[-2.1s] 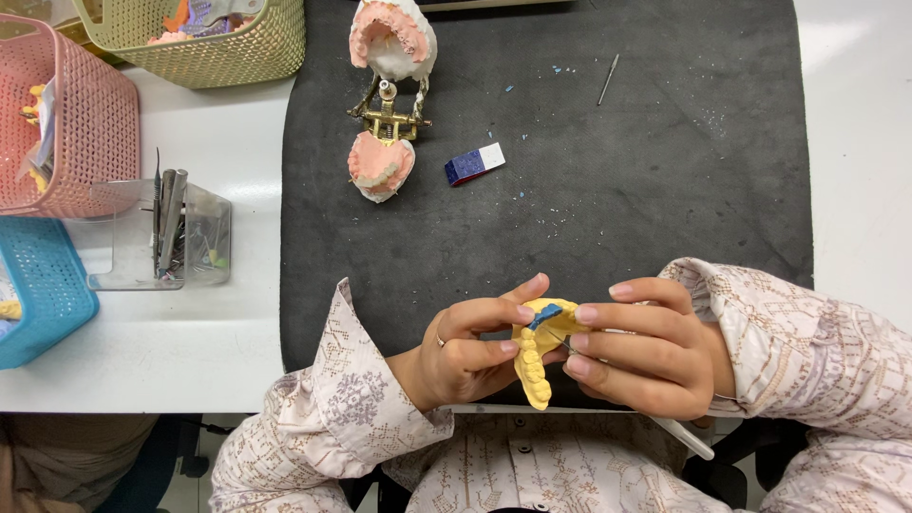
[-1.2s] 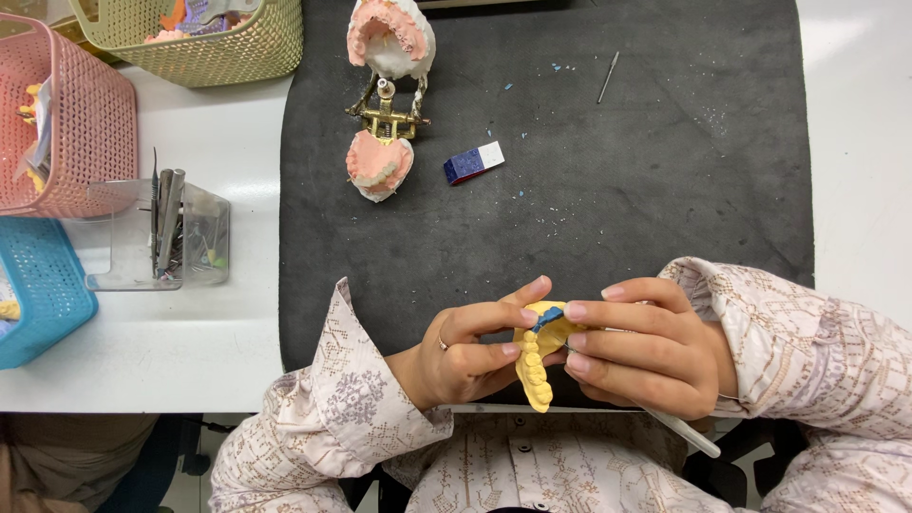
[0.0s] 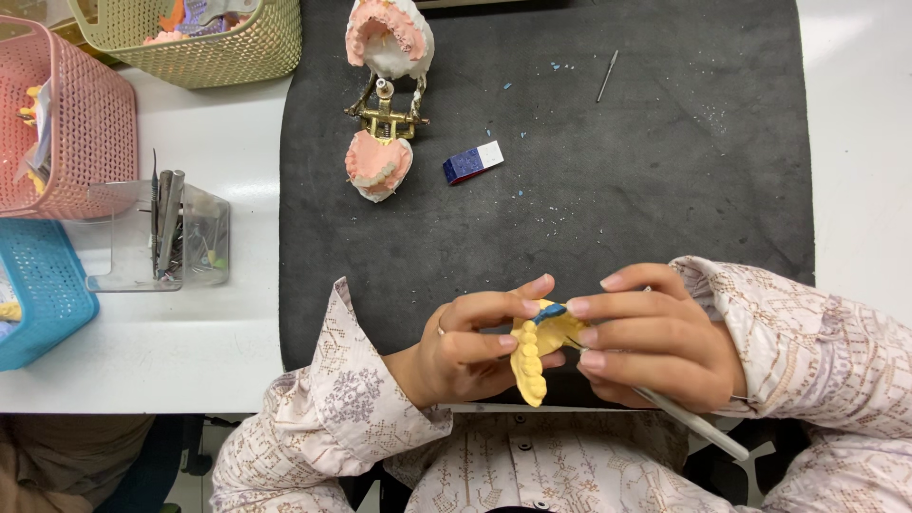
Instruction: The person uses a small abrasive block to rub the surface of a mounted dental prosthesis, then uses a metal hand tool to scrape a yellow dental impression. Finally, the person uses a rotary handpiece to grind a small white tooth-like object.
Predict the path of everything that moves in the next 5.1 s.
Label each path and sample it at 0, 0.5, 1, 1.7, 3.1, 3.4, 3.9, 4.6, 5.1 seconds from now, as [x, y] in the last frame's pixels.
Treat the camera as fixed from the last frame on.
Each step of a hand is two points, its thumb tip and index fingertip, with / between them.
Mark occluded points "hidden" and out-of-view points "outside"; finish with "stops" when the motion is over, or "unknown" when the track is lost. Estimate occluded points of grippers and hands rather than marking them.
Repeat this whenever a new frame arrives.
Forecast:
yellow dental cast with blue wax: [539, 345] [517, 327] [514, 325] [513, 323] stops
silver craft knife: [660, 400] [728, 345] [697, 312] [688, 298] [678, 359] [677, 359] [681, 360] [683, 360] [662, 375]
left hand: [554, 363]/[512, 335] [498, 315]/[506, 280] [497, 306]/[513, 280] [496, 305]/[510, 277] [496, 302]/[508, 276] stops
right hand: [579, 362]/[598, 354] [625, 335]/[611, 312] [608, 326]/[591, 313] [602, 316]/[586, 305] [588, 330]/[582, 329] [590, 329]/[582, 327] [590, 327]/[585, 326] [589, 330]/[587, 327] [581, 339]/[569, 330]

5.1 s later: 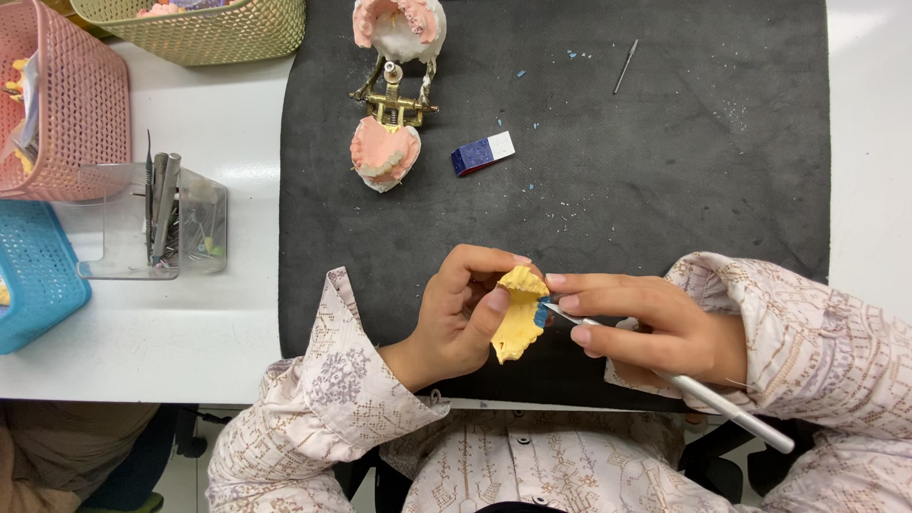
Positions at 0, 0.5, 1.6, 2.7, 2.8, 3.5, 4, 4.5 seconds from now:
silver craft knife: [673, 378] [684, 369] [684, 367] [682, 376] [684, 374] [681, 375] [694, 359] [698, 356]
left hand: [503, 293]/[517, 269] [501, 291]/[518, 265] [503, 295]/[513, 267] [504, 310]/[525, 281] stops
right hand: [589, 339]/[579, 329] [596, 343]/[599, 325] [590, 345]/[596, 324] [599, 350]/[601, 338] [601, 351]/[601, 338] [605, 361]/[599, 343] [612, 358]/[607, 332] [611, 355]/[604, 331]

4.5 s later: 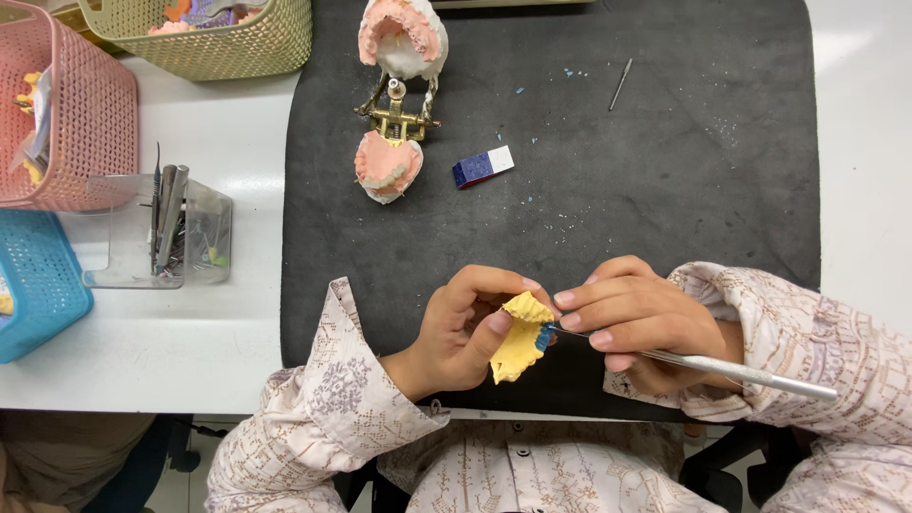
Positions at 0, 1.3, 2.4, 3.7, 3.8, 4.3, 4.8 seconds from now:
yellow dental cast with blue wax: [522, 336] [521, 331] [522, 329] [552, 328] [557, 329] stops
silver craft knife: [693, 362] [669, 381] [658, 387] [691, 387] [692, 396] [690, 416] [687, 410]
left hand: [506, 312]/[527, 289] [509, 307]/[526, 282] [503, 313]/[518, 277] [542, 349]/[516, 304] [547, 354]/[517, 309] [552, 362]/[526, 328] [550, 353]/[524, 326]
right hand: [608, 361]/[602, 337] [613, 379]/[591, 344] [582, 362]/[596, 348] [608, 359]/[618, 333] [606, 357]/[616, 332] stops

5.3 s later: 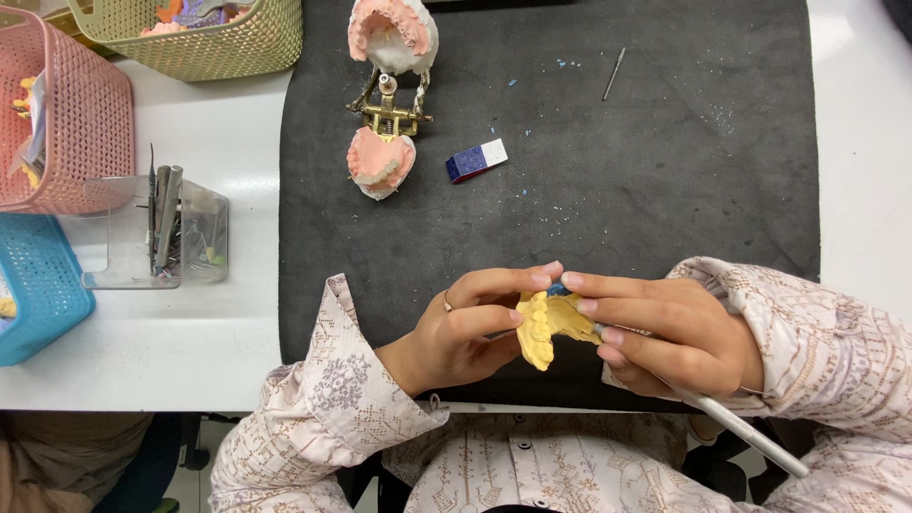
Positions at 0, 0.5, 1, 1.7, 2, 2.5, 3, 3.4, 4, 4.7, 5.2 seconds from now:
yellow dental cast with blue wax: [550, 322] [544, 274] [551, 259] [552, 200] [574, 206] stops
silver craft knife: [687, 393] [680, 233] [628, 206] stops
black rotary handpiece: [901, 14] [901, 14] [901, 14] [901, 14] [901, 14] outside outside outside [766, 6] [760, 37] [778, 30]
small off-white tooth piece: [378, 175] [378, 175] [378, 175] [378, 175] [378, 175] [378, 175] [378, 175] [378, 175] [378, 175] [378, 175] [376, 205]
left hand: [545, 342]/[517, 314] [542, 314]/[523, 281] [557, 301]/[574, 268] [550, 283]/[562, 243] [546, 312]/[551, 278] [472, 251]/[482, 220] [440, 219]/[445, 206] [398, 210]/[396, 190] [347, 190]/[341, 166] [395, 214]/[366, 195] [394, 196]/[373, 205]
right hand: [599, 350]/[606, 328] [626, 211]/[639, 194] [680, 169]/[655, 152] [783, 77]/[814, 106] outside outside outside outside outside outside outside

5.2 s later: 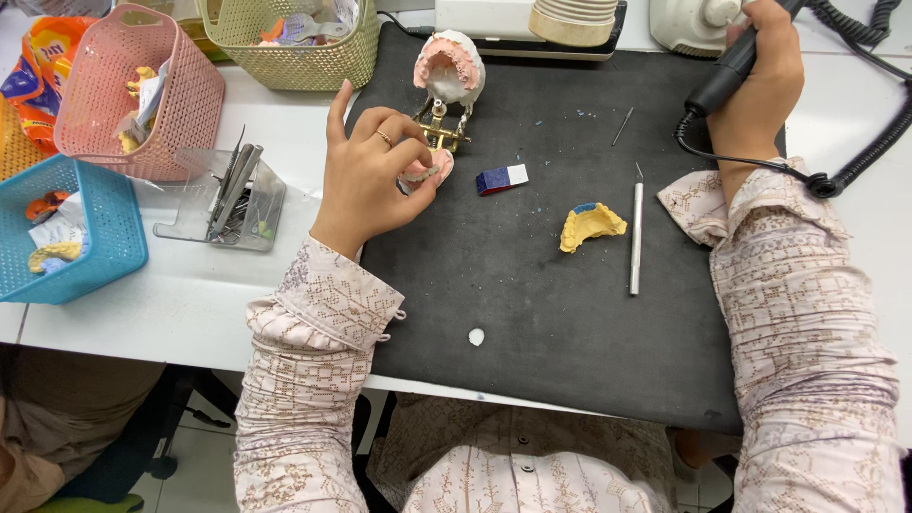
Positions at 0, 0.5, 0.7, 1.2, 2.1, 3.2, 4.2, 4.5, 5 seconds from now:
black rotary handpiece: [741, 54] [728, 53] [725, 55] [723, 58] [722, 243] [655, 327] [658, 329] stops
small off-white tooth piece: [420, 174] [426, 175] [426, 174] [425, 177] [559, 224] [552, 231] stops
left hand: [436, 171]/[418, 174] [437, 170]/[417, 178] [437, 171]/[417, 179] [435, 169]/[420, 176] [559, 264]/[549, 243] [554, 266]/[544, 247] stops
right hand: [740, 42]/[745, 17] [723, 43]/[726, 21] [721, 46]/[723, 25] [719, 43]/[729, 18] [677, 247]/[668, 235] [597, 328]/[604, 284] [600, 334]/[606, 286] [599, 336]/[602, 289] [600, 337]/[603, 296]

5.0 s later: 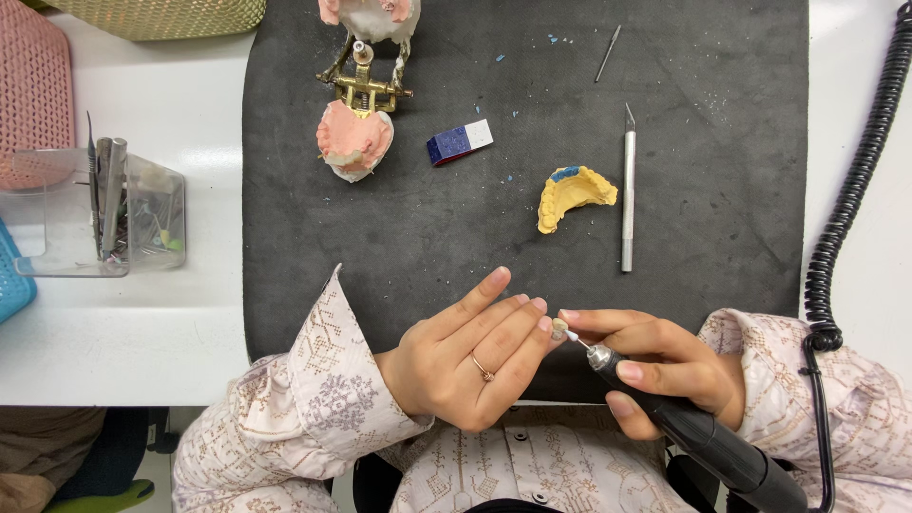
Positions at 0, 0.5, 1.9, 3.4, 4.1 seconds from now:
black rotary handpiece: [690, 425] [686, 427] [697, 450] [693, 425] [687, 422]
right hand: [611, 396]/[621, 370] [606, 395]/[616, 368] [623, 429]/[644, 411] [609, 395]/[617, 363] [606, 396]/[610, 364]

